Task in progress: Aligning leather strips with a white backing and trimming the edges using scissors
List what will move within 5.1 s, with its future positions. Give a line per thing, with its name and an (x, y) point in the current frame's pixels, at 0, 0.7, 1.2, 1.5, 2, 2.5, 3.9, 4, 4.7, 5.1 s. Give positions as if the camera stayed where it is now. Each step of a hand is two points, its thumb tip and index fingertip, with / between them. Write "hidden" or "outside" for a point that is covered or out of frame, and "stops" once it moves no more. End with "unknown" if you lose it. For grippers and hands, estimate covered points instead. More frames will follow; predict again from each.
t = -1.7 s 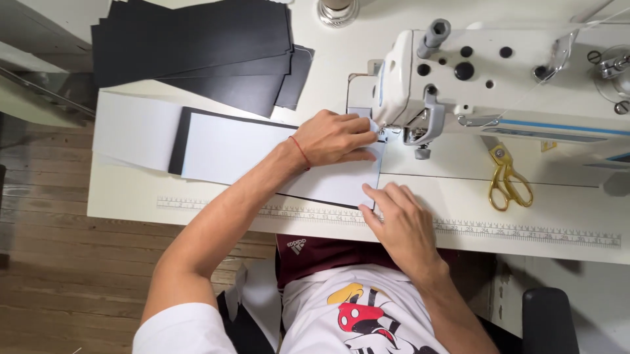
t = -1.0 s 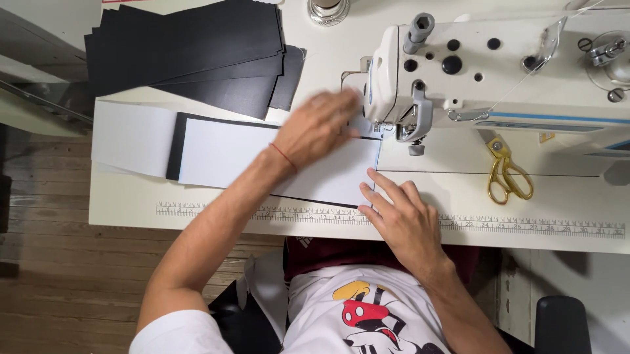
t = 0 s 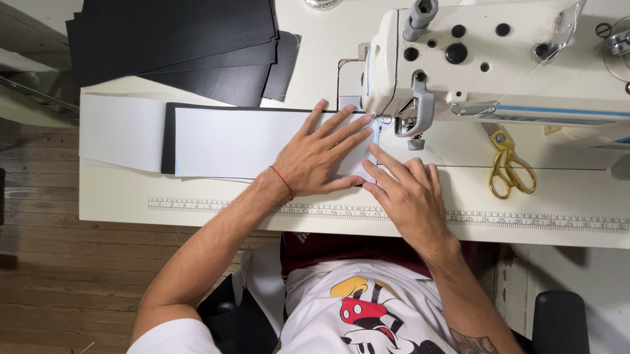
white backing strip: (264, 143) (261, 145) (261, 147) (260, 146) (265, 147) (264, 144) (263, 118) (264, 118) (267, 107) (268, 97)
black leather strip: (168, 139) (166, 144) (163, 146) (163, 146) (169, 142) (171, 141) (176, 120) (177, 121) (179, 118) (181, 116)
left hand: (364, 183)/(372, 130) (365, 181)/(374, 129) (363, 185)/(370, 128) (361, 184)/(370, 129) (361, 184)/(371, 131) (365, 177)/(369, 120) (366, 151)/(368, 101) (366, 149)/(371, 97) (371, 131)/(372, 92) (369, 125)/(372, 85)
right hand: (363, 184)/(366, 162) (429, 122)/(425, 119) (545, 182)/(581, 160) (558, 183)/(560, 168) (562, 184)/(569, 166) (567, 192)/(572, 177) (365, 182)/(372, 151) (366, 177)/(372, 148) (365, 167)/(374, 137) (380, 182)/(398, 140)

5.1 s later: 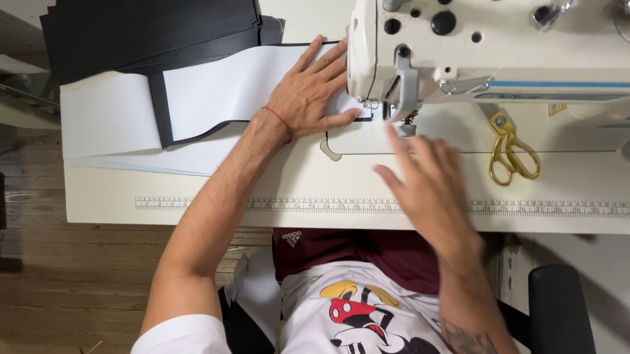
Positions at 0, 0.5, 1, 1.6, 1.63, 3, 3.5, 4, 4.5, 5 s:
gold-handled scissors: (505, 137) (505, 137) (505, 137) (505, 137) (505, 137) (338, 188) (341, 175) (315, 189) (286, 167) (309, 130)
white backing strip: (252, 86) (244, 75) (246, 69) (244, 68) (243, 69) (227, 148) (219, 165) (237, 161) (240, 167) (245, 149)
black leather strip: (159, 109) (157, 108) (160, 106) (161, 107) (159, 108) (133, 128) (127, 147) (137, 138) (124, 136) (125, 126)
left hand: (361, 111)/(362, 68) (355, 102)/(362, 54) (350, 95)/(362, 41) (355, 98)/(356, 55) (353, 98)/(355, 55) (269, 105)/(256, 80) (263, 107)/(262, 78) (282, 84)/(277, 92) (276, 72)/(276, 79) (286, 73)/(274, 70)
right hand: (374, 171)/(391, 126) (537, 166)/(592, 139) (561, 172)/(608, 144) (542, 175)/(562, 161) (529, 172)/(547, 159) (354, 202)/(328, 205) (344, 198)/(335, 201) (343, 207)/(316, 228) (323, 190)/(292, 208) (330, 156)/(303, 161)

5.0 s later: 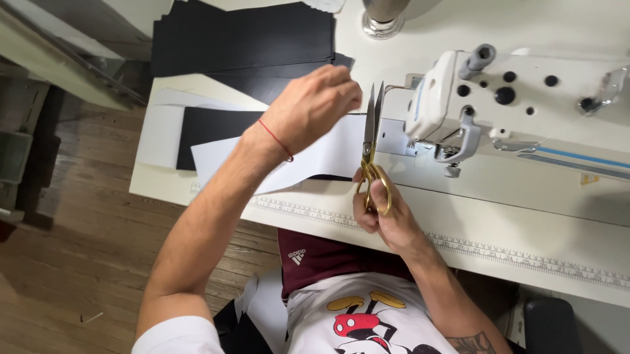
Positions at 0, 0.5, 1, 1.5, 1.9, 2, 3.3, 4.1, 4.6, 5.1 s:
gold-handled scissors: (369, 157) (465, 225) (525, 202) (509, 229) stops
white backing strip: (305, 162) (298, 160) (271, 160) (276, 158) (271, 174) (261, 192) (479, 216) (511, 213) (517, 207) (513, 197)
black leather strip: (217, 125) (232, 131) (232, 131) (232, 131) (232, 131) (232, 131) (273, 164) (298, 163) (306, 158) (306, 151)
left hand: (357, 107)/(348, 103) (397, 65)/(423, 53) (226, 168)/(207, 143) (217, 189)/(194, 154) (206, 192)/(188, 148) (213, 203)/(197, 155) (369, 204)/(379, 158) (399, 209)/(412, 173) (404, 204)/(415, 163) (405, 196)/(415, 154)
right hand: (381, 183)/(352, 182) (459, 264)/(467, 237) (515, 233)/(538, 213) (405, 235)/(410, 200) (358, 256)/(359, 211) (340, 274)/(363, 206) (371, 225)/(379, 205) (395, 195)/(412, 163) (398, 196)/(411, 166) (397, 187)/(412, 157)

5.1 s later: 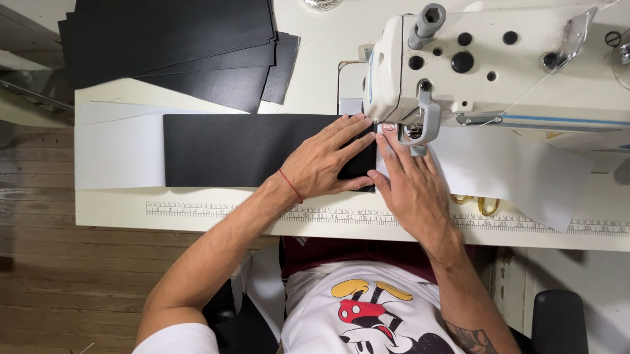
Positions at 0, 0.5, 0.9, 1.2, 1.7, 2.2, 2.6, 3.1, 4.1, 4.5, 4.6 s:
left hand: (375, 179)/(378, 133) (375, 180)/(376, 134) (369, 115)/(359, 107) (369, 124)/(361, 121) (365, 123)/(358, 122) (360, 75)/(357, 75) (340, 58)/(344, 51) (372, 182)/(378, 145) (371, 182)/(374, 142) stops
right hand: (366, 171)/(377, 136) (370, 172)/(378, 136) (373, 169)/(379, 135) (373, 170)/(379, 136) (372, 168)/(379, 136) (375, 168)/(379, 133) (373, 173)/(376, 137) (512, 179)/(522, 168) (569, 193)/(610, 168) (566, 192)/(591, 166) (565, 191)/(588, 167)

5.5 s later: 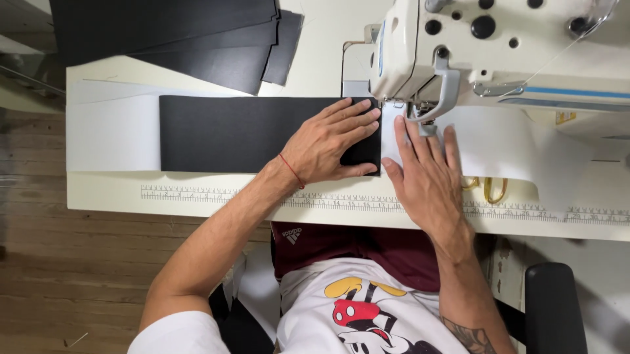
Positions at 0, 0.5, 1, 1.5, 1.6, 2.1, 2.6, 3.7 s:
white backing strip: (484, 144) (488, 143) (486, 136) (483, 132) (483, 129) (482, 128) (483, 128) (479, 118)
black leather strip: (264, 135) (267, 133) (266, 125) (268, 119) (267, 116) (270, 109) (270, 101) (270, 92)
left hand: (379, 168)/(379, 127) (380, 164)/(378, 121) (379, 158)/(377, 115) (380, 153)/(377, 110) (378, 152)/(375, 110) (371, 140)/(376, 118) (372, 140)/(375, 113) (380, 130)/(372, 107)
right hand: (383, 160)/(399, 122) (383, 155)/(399, 114) (387, 149)/(400, 109) (392, 157)/(377, 131) (391, 159)/(376, 134) (394, 162)/(383, 132) (398, 156)/(383, 130) (401, 155)/(383, 129)

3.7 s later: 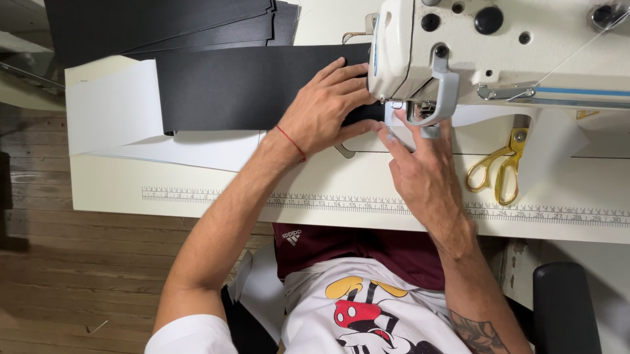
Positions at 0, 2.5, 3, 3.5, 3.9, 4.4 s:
gold-handled scissors: (509, 157) (509, 157) (509, 157) (509, 157) (505, 172) (525, 180)
white backing strip: (487, 113) (536, 131) (534, 130) (538, 128) (542, 127) (533, 127)
black leather strip: (264, 88) (258, 73) (258, 70) (259, 71) (243, 72) (233, 85)
left hand: (380, 127)/(373, 101) (369, 90)/(376, 73) (372, 90)/(380, 66) (375, 95)/(379, 67) (373, 94)/(386, 54) (359, 43)/(360, 37)

